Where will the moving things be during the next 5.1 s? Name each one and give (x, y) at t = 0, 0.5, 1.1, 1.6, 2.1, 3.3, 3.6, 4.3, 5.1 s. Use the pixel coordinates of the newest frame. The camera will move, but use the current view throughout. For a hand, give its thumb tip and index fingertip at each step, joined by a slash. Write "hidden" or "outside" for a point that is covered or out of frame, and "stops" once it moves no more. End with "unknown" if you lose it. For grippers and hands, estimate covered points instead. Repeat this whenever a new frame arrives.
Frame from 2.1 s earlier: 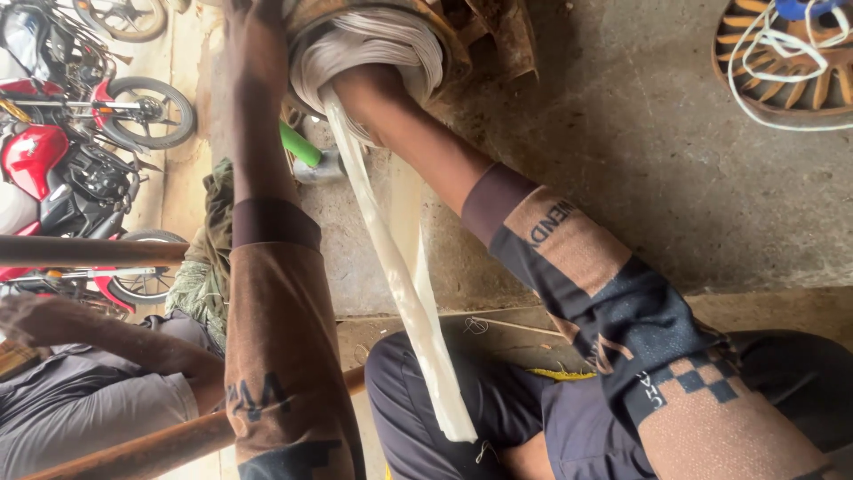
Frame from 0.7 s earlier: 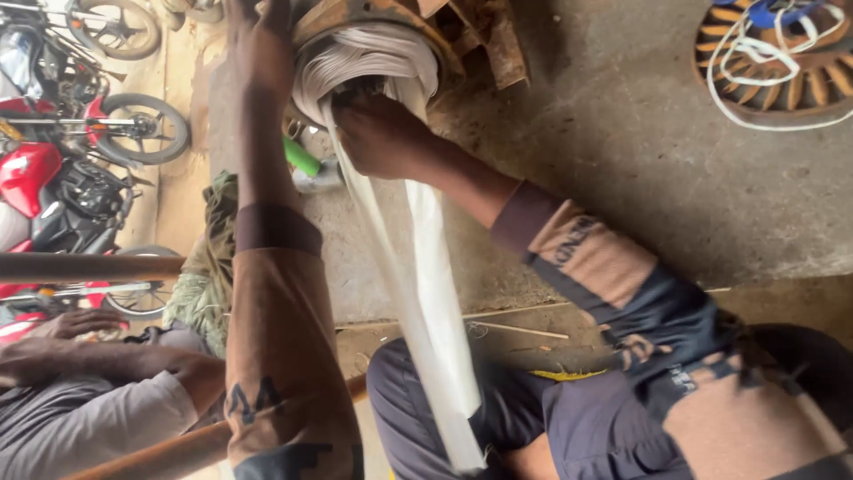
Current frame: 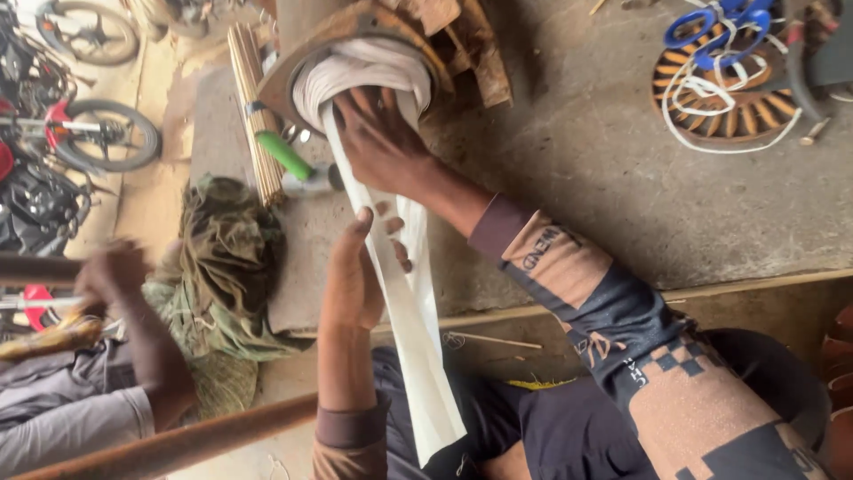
long white plastic strip: (389, 273) (397, 295) (220, 306) (678, 158) (628, 175) stops
left hand: (364, 220)/(375, 213) (389, 262)/(396, 254) (521, 471)/(485, 438) (427, 128)/(303, 101) (311, 114)/(245, 74) (302, 99)/(229, 88) (303, 94)/(223, 81) (305, 108)/(228, 91) (405, 91)/(402, 84)
right hand: (351, 146)/(342, 117) (365, 136)/(368, 143) (359, 134)/(336, 113) (356, 140)/(352, 128) (348, 146)/(342, 118) (345, 145)/(344, 118) (344, 144)/(340, 120) (351, 153)/(347, 133) (468, 237)/(462, 204)

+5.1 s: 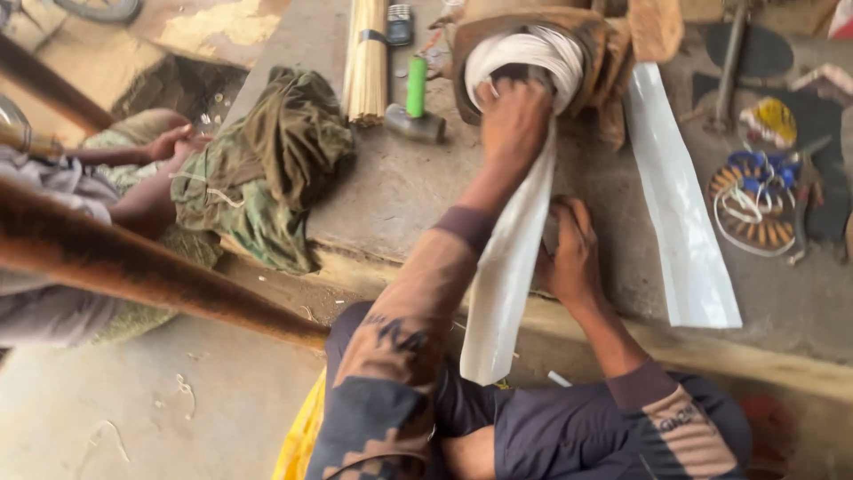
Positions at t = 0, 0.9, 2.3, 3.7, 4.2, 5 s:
long white plastic strip: (522, 220) (522, 220) (522, 220) (522, 220) (516, 210) (522, 290)
left hand: (533, 101)/(532, 94) (557, 100)/(551, 104) (559, 63)/(560, 69) (547, 114)/(543, 115) (533, 126)/(562, 105) (543, 116)/(566, 103)
right hand: (532, 233)/(547, 204) outside (613, 12)/outside unknown

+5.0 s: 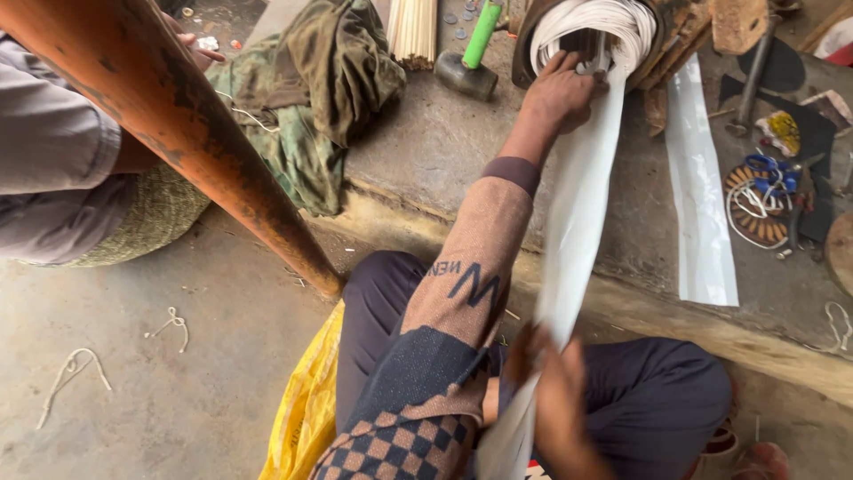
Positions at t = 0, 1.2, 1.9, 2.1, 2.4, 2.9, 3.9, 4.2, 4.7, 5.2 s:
long white plastic strip: (570, 253) (706, 207) stops
left hand: (587, 90)/(609, 81) (610, 93)/(599, 70) (607, 102)/(601, 85) (608, 101)/(600, 91) (606, 92)/(583, 80) (600, 90)/(599, 98) (605, 102)/(598, 101) (603, 119)/(605, 104) (570, 81)/(559, 79) (530, 80)/(544, 89)
right hand: (545, 332)/(543, 332) (593, 132)/(621, 64) (571, 126)/(603, 91) (571, 121)/(602, 89) (576, 116)/(605, 78) (577, 132)/(618, 78) (574, 122)/(599, 82) (616, 116)/(637, 91) (657, 104)/(695, 84) (578, 88)/(581, 86)

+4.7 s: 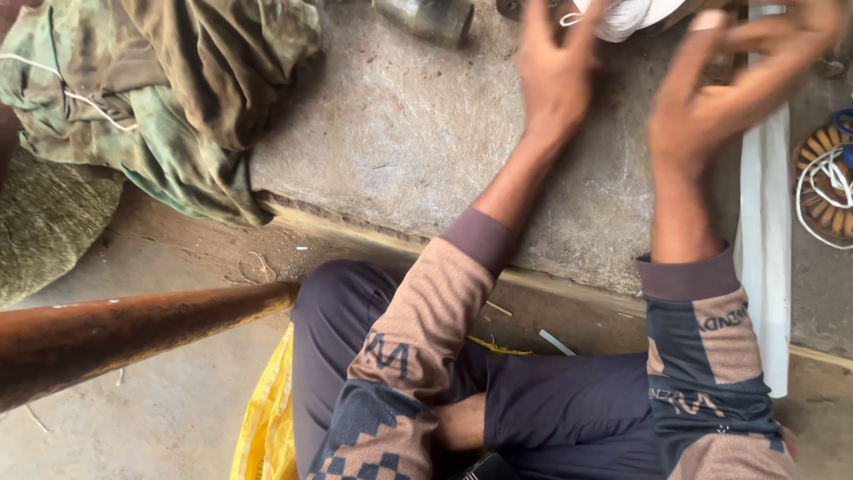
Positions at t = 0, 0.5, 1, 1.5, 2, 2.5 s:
left hand: outside outside/(548, 9) outside/(525, 11) outside/(511, 12) stops
right hand: (722, 32)/outside (601, 16)/(606, 12) (598, 6)/outside (589, 17)/outside (610, 2)/outside (587, 33)/(636, 4)

